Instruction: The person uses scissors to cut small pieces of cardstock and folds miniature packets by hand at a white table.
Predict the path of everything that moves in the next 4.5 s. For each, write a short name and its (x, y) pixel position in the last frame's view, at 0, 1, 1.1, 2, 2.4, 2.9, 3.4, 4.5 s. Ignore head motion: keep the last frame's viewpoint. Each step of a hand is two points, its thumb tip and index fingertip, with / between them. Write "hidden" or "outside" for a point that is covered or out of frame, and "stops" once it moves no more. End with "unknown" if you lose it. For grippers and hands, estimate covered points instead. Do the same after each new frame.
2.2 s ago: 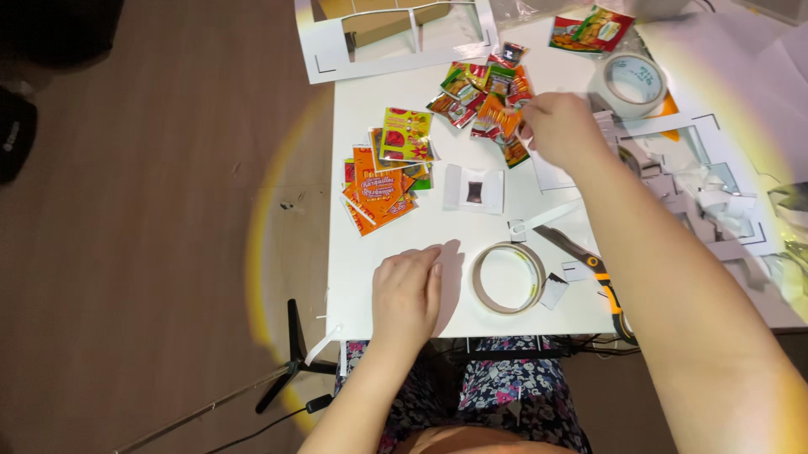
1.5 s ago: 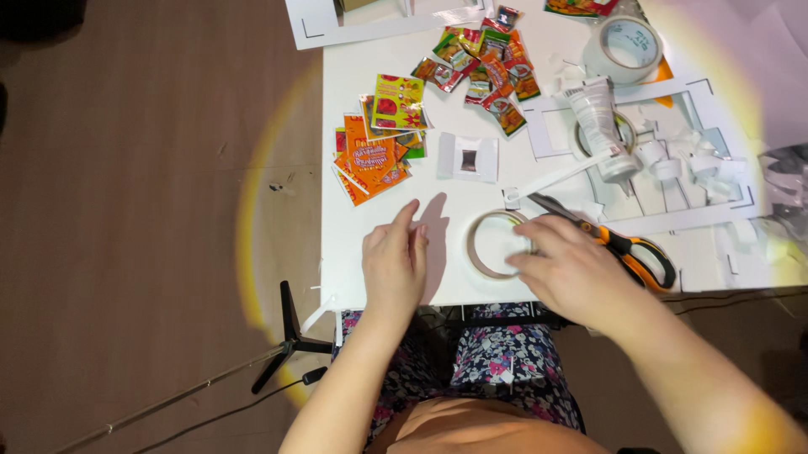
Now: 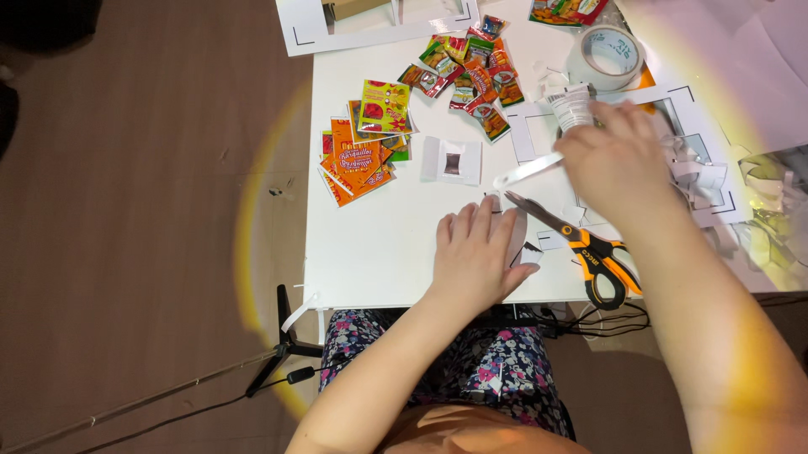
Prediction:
small black and white cardstock piece: (494, 202) (494, 202) (494, 202) (460, 272) (464, 242) (486, 207) (505, 177) (505, 177)
black cardstock piece with white back: (530, 255) (500, 253) (496, 253) (499, 256) (500, 266) (496, 291) (513, 311) (502, 308)
narrow white paper strip: (533, 168) (620, 140) stops
left hand: (533, 270)/(509, 211) (450, 267)/(452, 256) (453, 279)/(454, 268) (455, 277)/(455, 270) (456, 245)/(454, 243) (509, 175)/(509, 178) (498, 304)/(512, 292) (502, 303)/(496, 288)
right hand: (568, 159)/(556, 147) (513, 255)/(509, 239) (493, 258)/(497, 234) (511, 271)/(511, 248) (506, 281)/(508, 261) (505, 300)/(503, 292) (524, 312)/(522, 314) (512, 320)/(508, 302)

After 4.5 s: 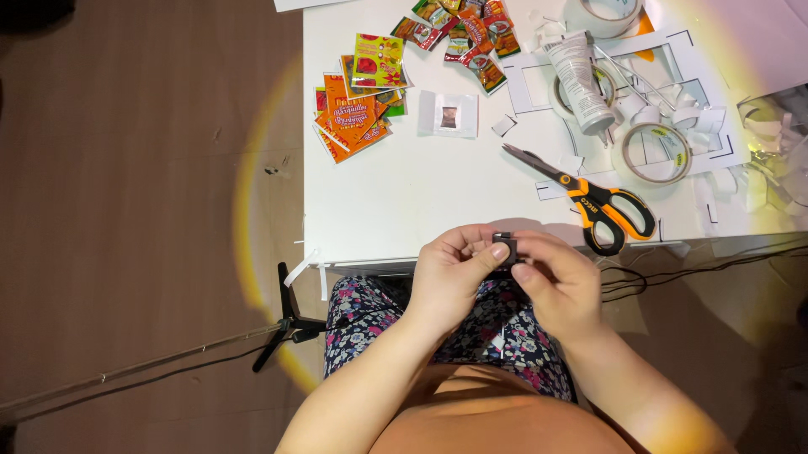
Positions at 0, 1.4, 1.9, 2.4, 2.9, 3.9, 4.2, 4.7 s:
orange and black scissors: (582, 190) (582, 190) (582, 190) (582, 190) (582, 190) (572, 264) (525, 303) (525, 291)
black cardstock piece with white back: (504, 248) (512, 243) (510, 240) (510, 239) (510, 243) (459, 204) (458, 203) (475, 214)
left hand: (503, 248)/(497, 235) (501, 237)/(497, 199) (502, 239)/(502, 235) (515, 252)/(510, 235) (514, 252)/(511, 247) (456, 213)/(456, 206) (455, 211)/(462, 208) (473, 222)/(468, 221)
right hand: (513, 260)/(509, 244) (512, 259)/(520, 225) (505, 257)/(512, 236) (525, 232)/(512, 245) (528, 241)/(512, 255) (590, 255)/(549, 255) (577, 339)/(501, 302) (569, 331)/(503, 290)

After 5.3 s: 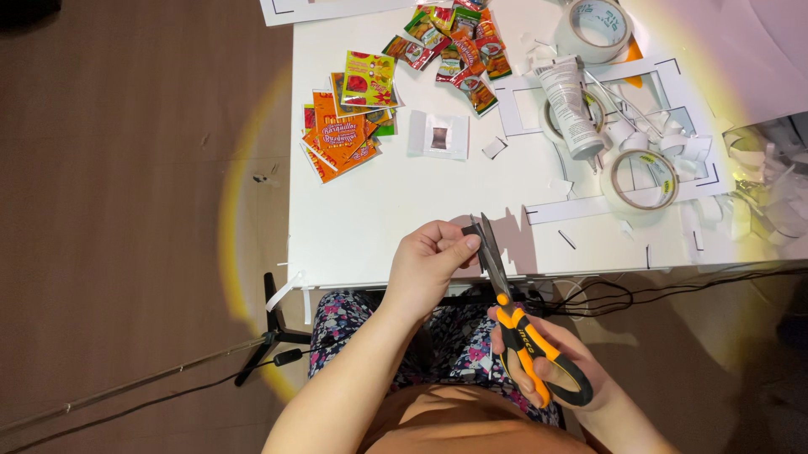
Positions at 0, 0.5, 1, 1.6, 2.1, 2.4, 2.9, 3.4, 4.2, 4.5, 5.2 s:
orange and black scissors: (511, 315) (523, 302) (552, 296) (649, 286) (654, 318) (616, 313) (546, 305) (481, 311) (508, 313) (511, 315) (541, 305)
black cardstock piece with white back: (473, 236) (464, 225) (455, 231) (455, 231) (455, 231) (459, 232) (452, 234) (464, 242) (498, 260) (510, 264) (497, 263)
left hand: (476, 240)/(466, 243) (466, 232)/(458, 226) (532, 247)/(522, 221) (534, 245)/(527, 185) (572, 254)/(581, 236) (446, 233)/(453, 223) (445, 233)/(432, 226) (465, 243)/(456, 242) (496, 263)/(490, 263) (506, 267)/(500, 267) (496, 266)/(500, 255)
right hand: (537, 365)/(489, 314) (559, 336)/(491, 299) (604, 337)/(522, 300) (693, 338)/(612, 277) (646, 381)/(617, 301) (575, 359)/(578, 311) (515, 347)/(518, 305) (467, 355)/(464, 292) (486, 352)/(489, 302) (485, 344)/(495, 294) (525, 366)/(517, 287)

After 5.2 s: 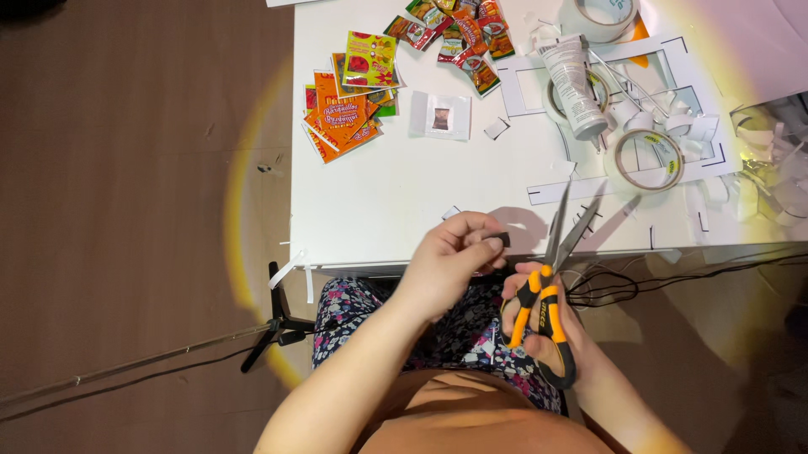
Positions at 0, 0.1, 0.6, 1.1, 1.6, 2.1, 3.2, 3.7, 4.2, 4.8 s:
orange and black scissors: (543, 284) (532, 295) (507, 317) (504, 316) (503, 318) (501, 317) (537, 289) (522, 295) (507, 302) (513, 307)
black cardstock piece with white back: (499, 240) (490, 239) (474, 256) (472, 260) (470, 261) (477, 261) hidden hidden (416, 210) (416, 210)
small white and black cardstock cutout: (451, 213) (451, 213) (451, 213) (451, 213) (451, 213) (451, 213) (451, 213) (475, 214) (493, 246) (498, 253)
left hand: (498, 244)/(502, 234) (489, 244)/(501, 236) (478, 265)/(467, 252) (478, 270)/(466, 255) (475, 268)/(464, 256) (482, 263)/(467, 258) (429, 203)/(432, 195) (471, 219)/(470, 210) (492, 246)/(485, 256) (497, 255)/(495, 262)
right hand: (526, 344)/(520, 268) (528, 359)/(505, 285) (508, 378)/(486, 298) (500, 375)/(482, 302) (499, 378)/(482, 306) (479, 360)/(479, 322) (513, 329)/(517, 277) (506, 348)/(502, 280) (485, 353)/(488, 277) (502, 366)/(495, 287)

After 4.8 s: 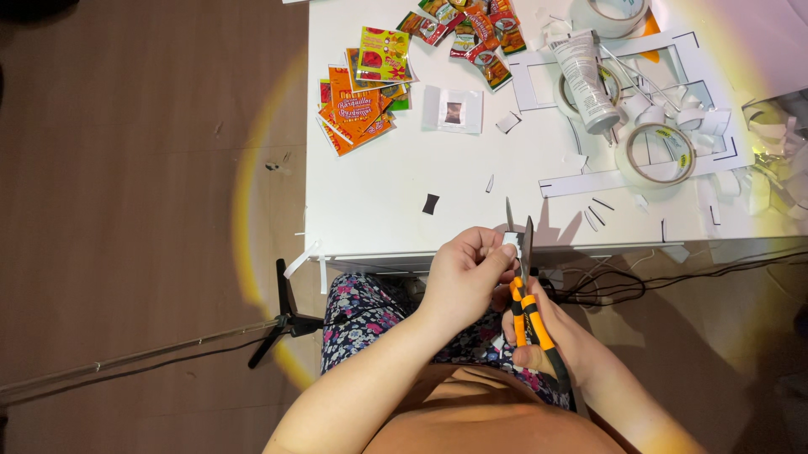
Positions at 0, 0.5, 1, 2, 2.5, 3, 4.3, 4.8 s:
orange and black scissors: (525, 299) (525, 303) (535, 290) (510, 307) (513, 304) (515, 301) (567, 196) (567, 196)
small white and black cardstock cutout: (513, 243) (518, 247) (538, 260) (482, 238) (488, 245) (504, 248) (510, 237) (502, 256)
left hand: (510, 246)/(507, 254) (517, 251)/(519, 255) (537, 265)/(535, 270) (485, 245)/(475, 234) (489, 248)/(476, 246) (504, 245)/(495, 241) (496, 246)/(482, 208) (493, 264)/(491, 233)
right hand: (515, 356)/(506, 280) (495, 328)/(505, 291) (505, 316)/(520, 275) (503, 355)/(484, 293) (495, 341)/(493, 303) (493, 328)/(499, 299) (521, 254)/(515, 207) (512, 258)/(499, 253)

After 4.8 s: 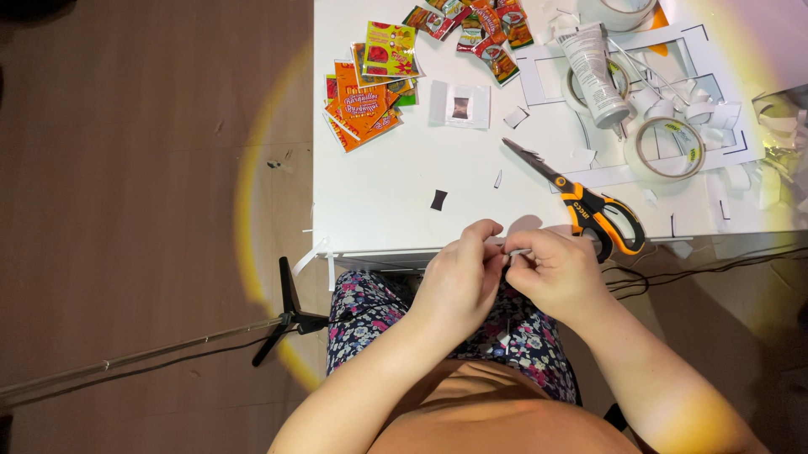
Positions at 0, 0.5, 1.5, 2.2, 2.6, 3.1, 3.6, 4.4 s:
left hand: (499, 261)/(497, 230) (494, 263)/(497, 213) (503, 258)/(499, 264) (507, 265)/(501, 263) (514, 264)/(502, 266) (517, 266)/(504, 269) (506, 259)/(500, 263) (503, 260)/(496, 262)
right hand: (517, 255)/(505, 250) (508, 258)/(499, 244) (519, 266)/(504, 259) (524, 260)/(508, 255) (528, 255)/(512, 254) (529, 258)/(516, 257) (521, 263)/(505, 243) (532, 264)/(522, 256)

